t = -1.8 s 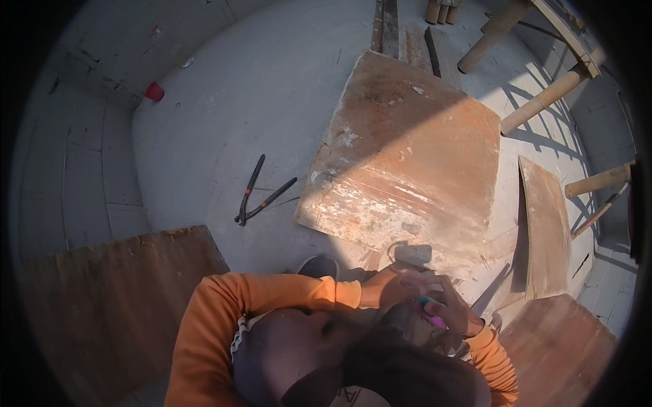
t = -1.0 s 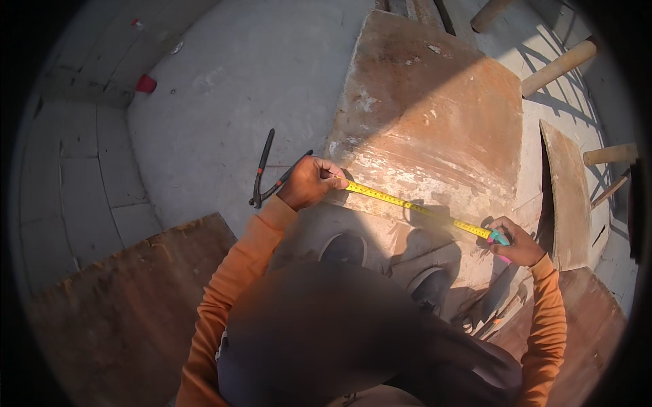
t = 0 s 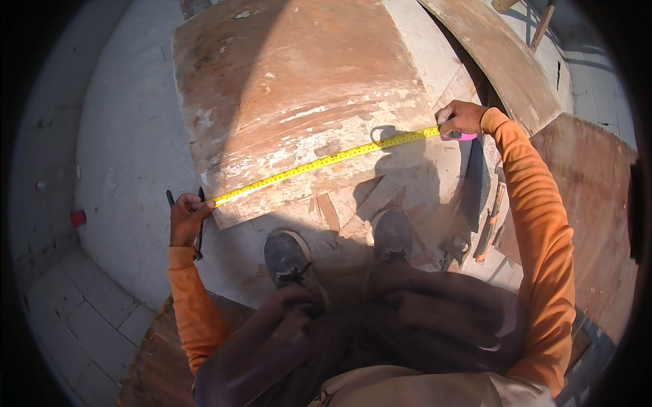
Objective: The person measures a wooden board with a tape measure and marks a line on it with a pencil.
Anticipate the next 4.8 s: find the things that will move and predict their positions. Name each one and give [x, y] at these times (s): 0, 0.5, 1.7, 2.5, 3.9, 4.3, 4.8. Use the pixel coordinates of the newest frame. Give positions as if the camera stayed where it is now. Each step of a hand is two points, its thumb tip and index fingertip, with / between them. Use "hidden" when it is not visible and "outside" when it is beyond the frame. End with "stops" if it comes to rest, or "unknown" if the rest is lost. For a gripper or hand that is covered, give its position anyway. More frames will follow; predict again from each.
teal and pink tape measure with yellow blade: [453, 132] [451, 133] [454, 134] [453, 126] [416, 106] [442, 121] [448, 127]
large plywood board with white stains: [301, 92] [301, 92] [296, 73] [298, 80] [281, 69] [295, 77] [298, 78]
left hand: [212, 203]/[200, 199] [214, 202]/[218, 203] [215, 185]/[220, 180] [213, 192]/[219, 185] [193, 194]/[195, 191] [208, 190]/[208, 192] [214, 193]/[213, 192]
right hand: [444, 133]/[446, 135] [442, 136]/[443, 136] [439, 125]/[436, 125] [438, 120]/[444, 114] [430, 281]/[438, 276] [444, 282]/[443, 277] [479, 254]/[483, 253]

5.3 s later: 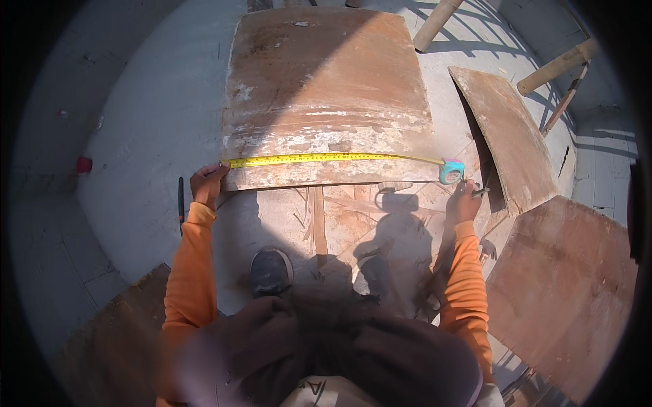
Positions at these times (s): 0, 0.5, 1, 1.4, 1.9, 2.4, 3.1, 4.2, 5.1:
large plywood board with white stains: [326, 94] [321, 90] [323, 93] [318, 92] [319, 103] stops
green pencil: [479, 192] [464, 170] [465, 167] [465, 165] [466, 162] [470, 154] [473, 161] [477, 170] [477, 172]
left hand: [227, 165]/[223, 168] [221, 163]/[218, 167] [223, 166]/[222, 170] [216, 166]/[211, 170] [214, 178]/[209, 179] [214, 176]/[211, 180] [213, 180]/[211, 184] [217, 182]/[213, 185] [381, 196]/[391, 168]
right hand: [469, 179]/[464, 183] [455, 159]/[450, 170] [450, 167]/[449, 167] [446, 164]/[446, 165] [448, 158]/[451, 177] [454, 165]/[449, 172] [459, 155]/[454, 178] [454, 173]/[457, 174] [451, 170]/[457, 169]

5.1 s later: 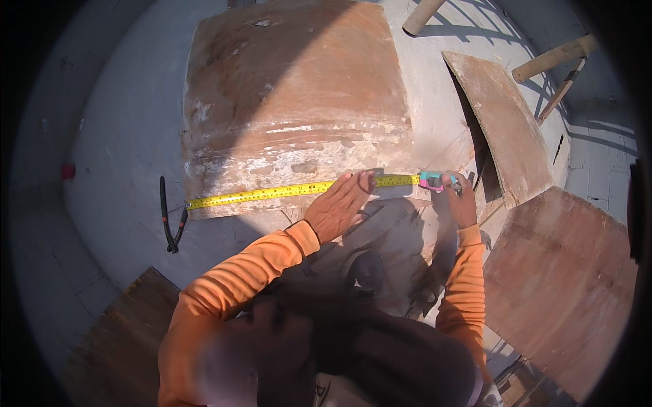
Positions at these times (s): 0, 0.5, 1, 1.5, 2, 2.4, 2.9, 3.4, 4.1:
teal and pink tape measure with yellow blade: [434, 181] [439, 184] [439, 182] [436, 184] [422, 176] [419, 177] [430, 177] [447, 178] [438, 178]
green pencil: [471, 179] [473, 177] [466, 182] [459, 187] [451, 193] [449, 199] [454, 202] [467, 202] [459, 202]
left hand: [362, 212]/[371, 182] [355, 201]/[370, 176] [359, 207]/[370, 184] [361, 203]/[370, 187] [345, 193]/[351, 180] [341, 193]/[346, 180] [344, 200]/[340, 187] [342, 204]/[340, 192] [341, 205]/[364, 188]
right hand: [442, 178]/[450, 173] [432, 192]/[448, 177] [433, 190]/[447, 177] [434, 192]/[448, 174] [420, 185]/[433, 165] [417, 186]/[431, 166] [430, 190]/[443, 166] [446, 191]/[459, 169] [437, 192]/[448, 169]

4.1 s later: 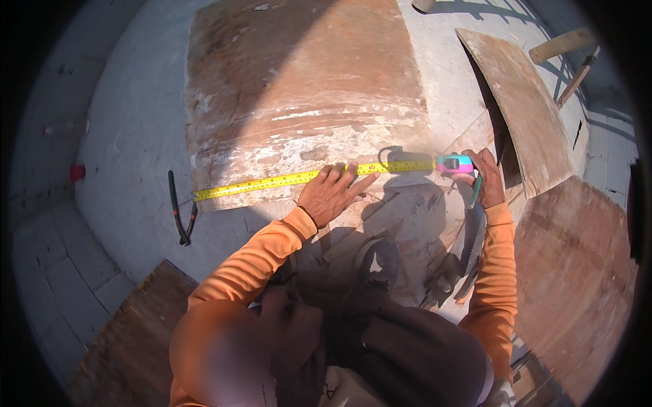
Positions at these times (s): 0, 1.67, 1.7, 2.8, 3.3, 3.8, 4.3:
left hand: [353, 192]/[377, 174] [347, 188]/[374, 174] [348, 188]/[374, 175] [329, 180]/[331, 178] [332, 177]/[337, 169] [333, 186]/[340, 171] [334, 187]/[343, 172]
right hand: [453, 179]/[466, 154] [481, 168]/[483, 153] [484, 163]/[484, 148] [482, 160]/[469, 151] [487, 160]/[476, 154] [483, 161]/[472, 155] [489, 162]/[478, 154]

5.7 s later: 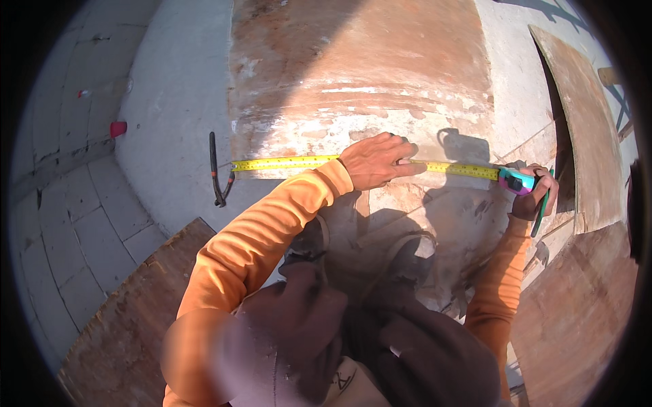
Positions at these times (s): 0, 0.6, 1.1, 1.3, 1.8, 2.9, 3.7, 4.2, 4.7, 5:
green pencil: [542, 207] [547, 214] [546, 213] [550, 213] [551, 217] [543, 208] [530, 195] [502, 202] [469, 209] [467, 203]
left hand: [396, 169]/[426, 166] [393, 168]/[422, 166] [399, 170]/[431, 167] [399, 170]/[429, 167] [396, 170]/[430, 169] [415, 178]/[432, 159] [410, 171]/[446, 172] [410, 174]/[443, 171] stops
right hand: [547, 183]/[539, 171] [551, 192]/[543, 179] [550, 189]/[543, 178] [553, 190]/[545, 179] [556, 195]/[548, 183] [550, 181]/[539, 170] [536, 169]/[529, 159] [479, 193]/[482, 179] [457, 198]/[464, 190] [451, 188]/[458, 181]

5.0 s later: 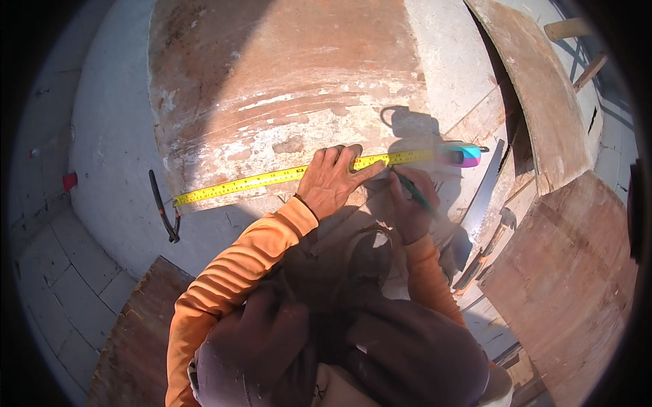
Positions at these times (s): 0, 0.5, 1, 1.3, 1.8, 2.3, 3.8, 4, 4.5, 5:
teal and pink tape measure with yellow blade: [459, 155] [459, 155] [458, 154] [458, 154] [458, 155] [458, 155] [461, 157] [458, 154] [463, 151] [468, 10]
green pencil: [413, 190] [409, 193] [408, 193] [408, 194] [408, 196] [407, 198] [419, 202] [485, 206] [496, 177] [544, 27]
left hand: [351, 176]/[380, 162] [367, 193]/[383, 162] [373, 205]/[385, 164] [373, 205]/[385, 164] [351, 179]/[370, 161] [356, 178]/[354, 161] [358, 177]/[356, 164] [355, 182]/[352, 162] [352, 159]/[358, 141] [330, 33]/[335, 22]
right hand: [393, 178]/[399, 170] [391, 179]/[397, 172] [389, 179]/[397, 173] [391, 179]/[399, 175] [390, 180]/[397, 174] [388, 178]/[395, 173] [407, 191]/[412, 182] [489, 170]/[497, 156] [501, 140]/[489, 133] outside/[507, 4]

